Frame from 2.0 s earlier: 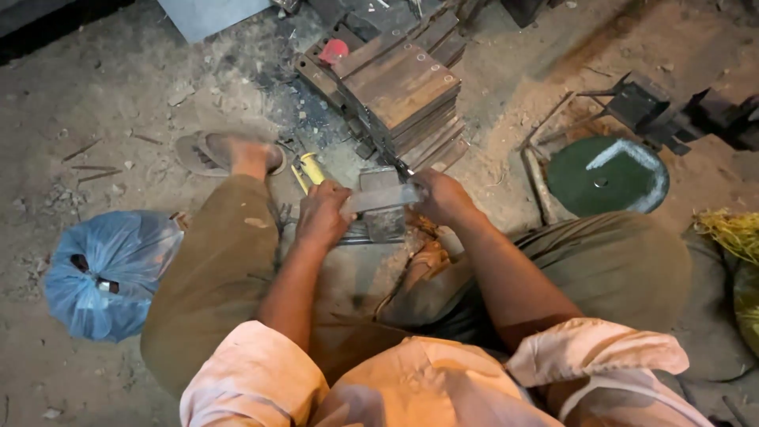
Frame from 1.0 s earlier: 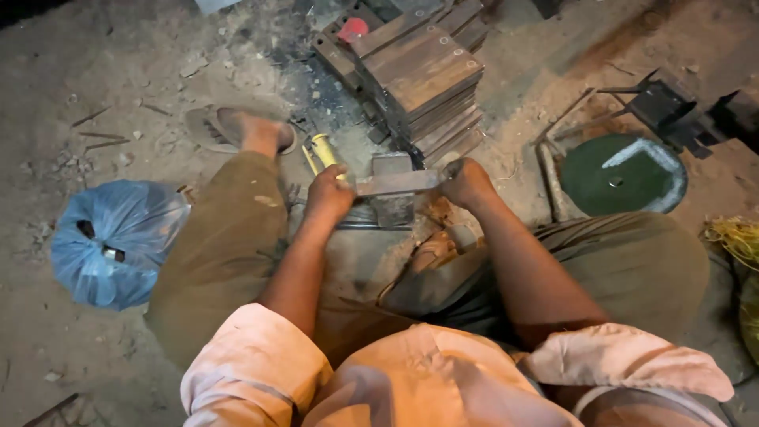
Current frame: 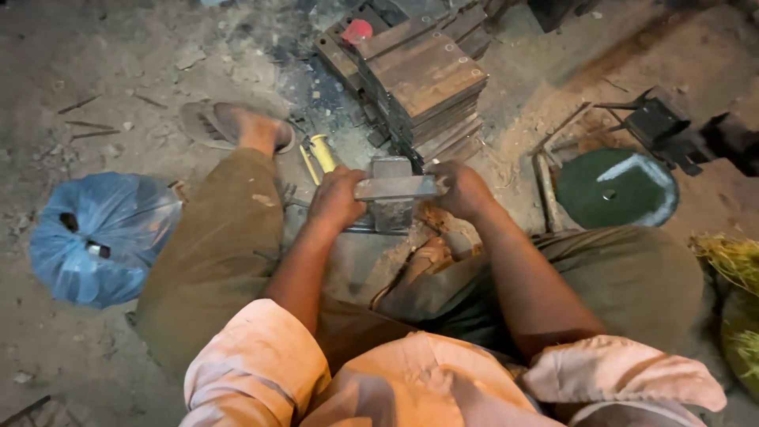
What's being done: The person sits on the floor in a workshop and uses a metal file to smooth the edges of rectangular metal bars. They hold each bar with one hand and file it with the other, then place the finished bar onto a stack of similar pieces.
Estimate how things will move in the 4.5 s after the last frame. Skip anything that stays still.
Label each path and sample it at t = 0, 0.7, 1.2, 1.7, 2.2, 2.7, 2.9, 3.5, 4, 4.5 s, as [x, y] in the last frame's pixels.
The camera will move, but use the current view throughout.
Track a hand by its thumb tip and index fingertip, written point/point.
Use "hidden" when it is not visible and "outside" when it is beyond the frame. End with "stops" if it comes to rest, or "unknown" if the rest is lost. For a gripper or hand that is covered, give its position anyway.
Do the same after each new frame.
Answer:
small white chalk stick: hidden hidden hidden hidden hidden hidden hidden hidden [470, 155] [434, 185]
left hand: [359, 199]/[361, 174] [360, 200]/[364, 179] [351, 203]/[354, 171] [350, 197]/[346, 170] [348, 198]/[343, 174] [369, 204]/[366, 173] [370, 199]/[371, 180] [372, 201]/[372, 178] [419, 200]/[419, 170] [419, 197]/[420, 174]
right hand: [427, 200]/[430, 174] [430, 198]/[429, 175] [434, 200]/[438, 181] [434, 200]/[433, 193] [435, 198]/[433, 195] [428, 199]/[431, 174] [428, 200]/[429, 177] [438, 198]/[433, 174] [483, 163]/[484, 151] [443, 186]/[433, 178]

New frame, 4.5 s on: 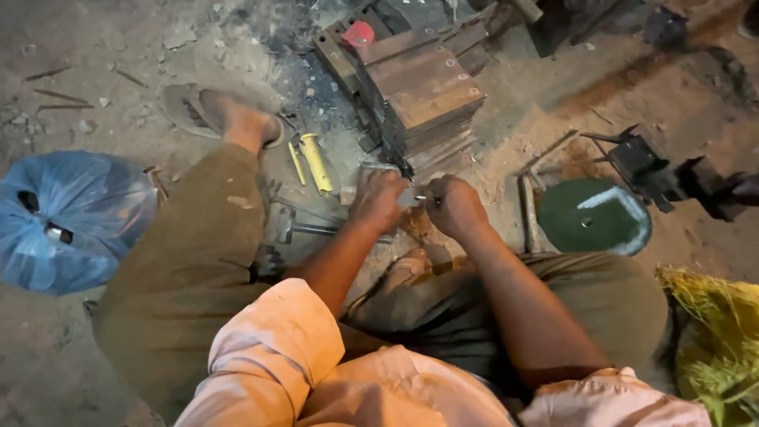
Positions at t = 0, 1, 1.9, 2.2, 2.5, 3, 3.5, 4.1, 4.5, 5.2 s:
flat metal bar with holes: [379, 196] [381, 197] [382, 196] [381, 196] [384, 197] [385, 197] [383, 196] [382, 198] [381, 198] [357, 194]
left hand: [406, 208]/[409, 184] [407, 207]/[411, 190] [409, 206]/[409, 197] [405, 199]/[411, 192] [408, 198]/[415, 189] [403, 199]/[414, 188] [409, 204]/[411, 192] [408, 200]/[409, 192] [405, 203]/[412, 185] [364, 212]/[355, 183]

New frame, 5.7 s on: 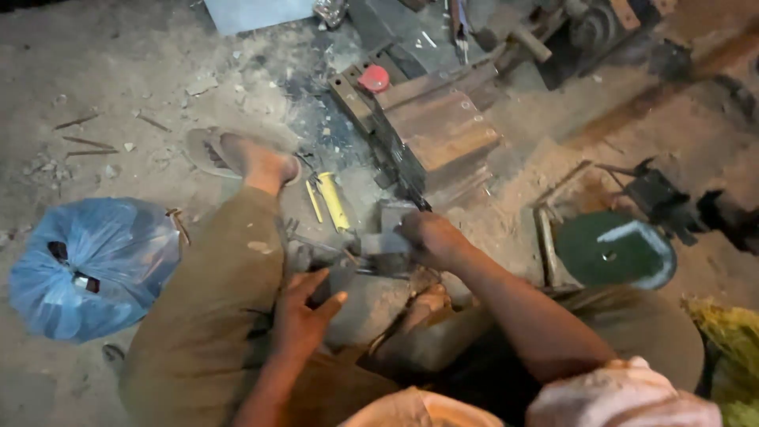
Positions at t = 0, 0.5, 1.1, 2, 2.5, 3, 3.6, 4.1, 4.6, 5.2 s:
flat metal bar with holes: [336, 285] [348, 273] [357, 281] [363, 292] [359, 285] [386, 251] [390, 236] stops
rectangular steel bar: [389, 243] [422, 106] [420, 113] [407, 102] [414, 93] stops
left hand: [343, 299]/[329, 272] [356, 297]/[347, 267] [362, 311]/[352, 281] [338, 327]/[351, 297] [361, 311]/[353, 287] [390, 262]/[385, 235] [387, 327]/[384, 309] [304, 162]/[289, 139] [300, 162]/[289, 151] [473, 325]/[464, 308]
right hand: [408, 249]/[399, 233] [443, 113]/[428, 93] [444, 120]/[426, 96] [400, 113]/[416, 86] [427, 84]/[438, 53] [466, 257]/[471, 242] [453, 260]/[455, 245] [446, 267]/[448, 254] [448, 263]/[448, 242] [473, 240]/[481, 234]

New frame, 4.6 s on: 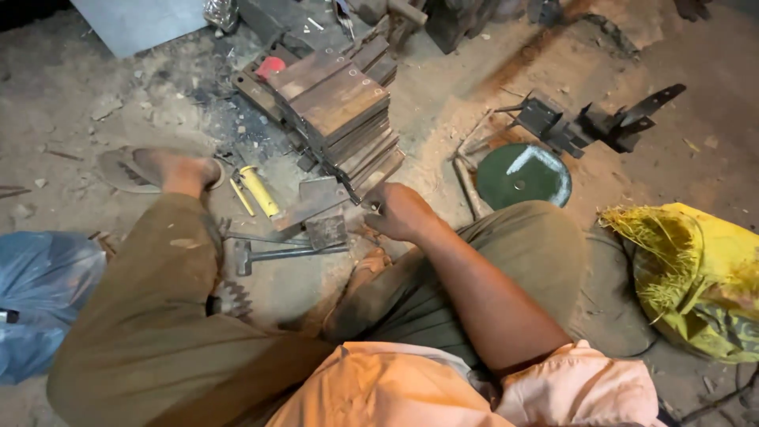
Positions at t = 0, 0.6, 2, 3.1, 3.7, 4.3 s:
left hand: [215, 161]/[204, 154] [397, 269]/[393, 259] [369, 322]/[351, 323] [374, 338]/[350, 349] [374, 342]/[343, 360] [374, 343]/[344, 362]
right hand: [369, 220]/[367, 203] [388, 195]/[396, 189] [381, 238]/[385, 230] [381, 253]/[382, 249] [379, 261]/[380, 252] [378, 262]/[377, 250]

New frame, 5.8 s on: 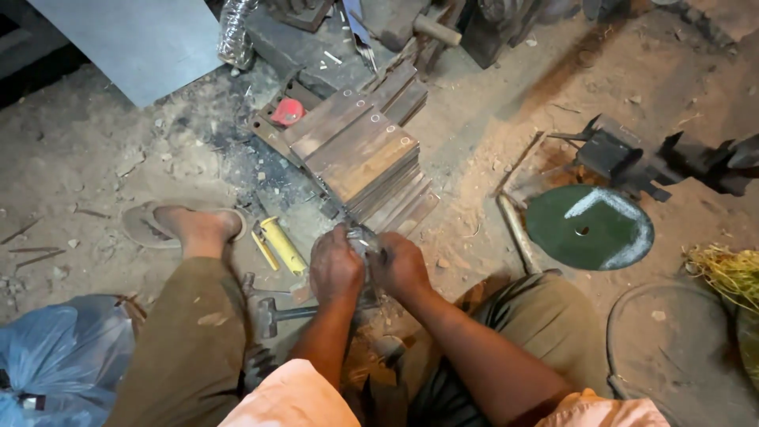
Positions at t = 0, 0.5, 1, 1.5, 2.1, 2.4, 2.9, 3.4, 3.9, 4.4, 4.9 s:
flat metal bar with holes: [330, 272] [339, 277] [321, 283] [317, 289] [316, 293] [317, 293] [322, 286] [324, 285] [327, 279] [339, 264] [339, 264]
rectangular steel bar: hidden hidden hidden [400, 118] [404, 118] [459, 114] [452, 251] [437, 242] [431, 237] stops
rectangular steel bar: hidden hidden hidden hidden hidden [460, 113] [454, 251] [441, 245] [435, 238] stops
small white chalk stick: [359, 244] [373, 245] [373, 264] [373, 271] [374, 273] [374, 262] [374, 244] [347, 251] [319, 257] [291, 263] hidden
left hand: [349, 245]/[345, 225] [369, 252]/[364, 243] [368, 251]/[361, 249] [368, 262]/[362, 251] [369, 264]/[362, 251] [371, 262]/[364, 257] [373, 255]/[366, 247] [372, 250]/[366, 245] [371, 247]/[367, 243] [298, 276]/[305, 279] [299, 305]/[300, 289]
right hand: [374, 253]/[376, 247] [375, 249]/[374, 244] [459, 146]/[458, 152] [394, 114]/[388, 123] [401, 113]/[405, 128] [454, 115]/[469, 117] [451, 243]/[462, 251] [440, 246]/[463, 247] [422, 271]/[431, 264] [411, 305]/[414, 306] [412, 241]/[418, 233]

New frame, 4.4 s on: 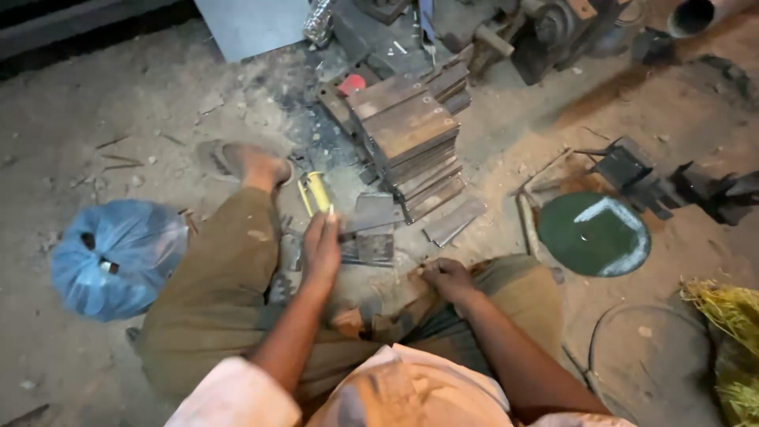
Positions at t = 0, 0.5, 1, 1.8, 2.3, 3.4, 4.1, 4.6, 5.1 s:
flat metal bar with holes: [371, 219] [371, 219] [371, 219] [373, 223] [301, 194] [365, 225] stops
rectangular steel bar: [453, 219] [453, 219] [455, 219] [455, 221] [392, 222] [367, 227] stops
left hand: [335, 222]/[338, 228] [327, 251]/[331, 239] [343, 250]/[347, 242] [353, 231]/[361, 235] [283, 218]/[291, 215] [346, 238]/[332, 222] [343, 237]/[336, 228] [353, 236]/[334, 215] [343, 249]/[347, 230]
right hand: [422, 275]/[424, 277] [435, 220]/[441, 215] [454, 239]/[451, 219] [457, 230]/[462, 233] [410, 246]/[413, 226] [413, 241]/[410, 214] [412, 238]/[409, 215] [415, 242]/[427, 207] [370, 332]/[387, 321]

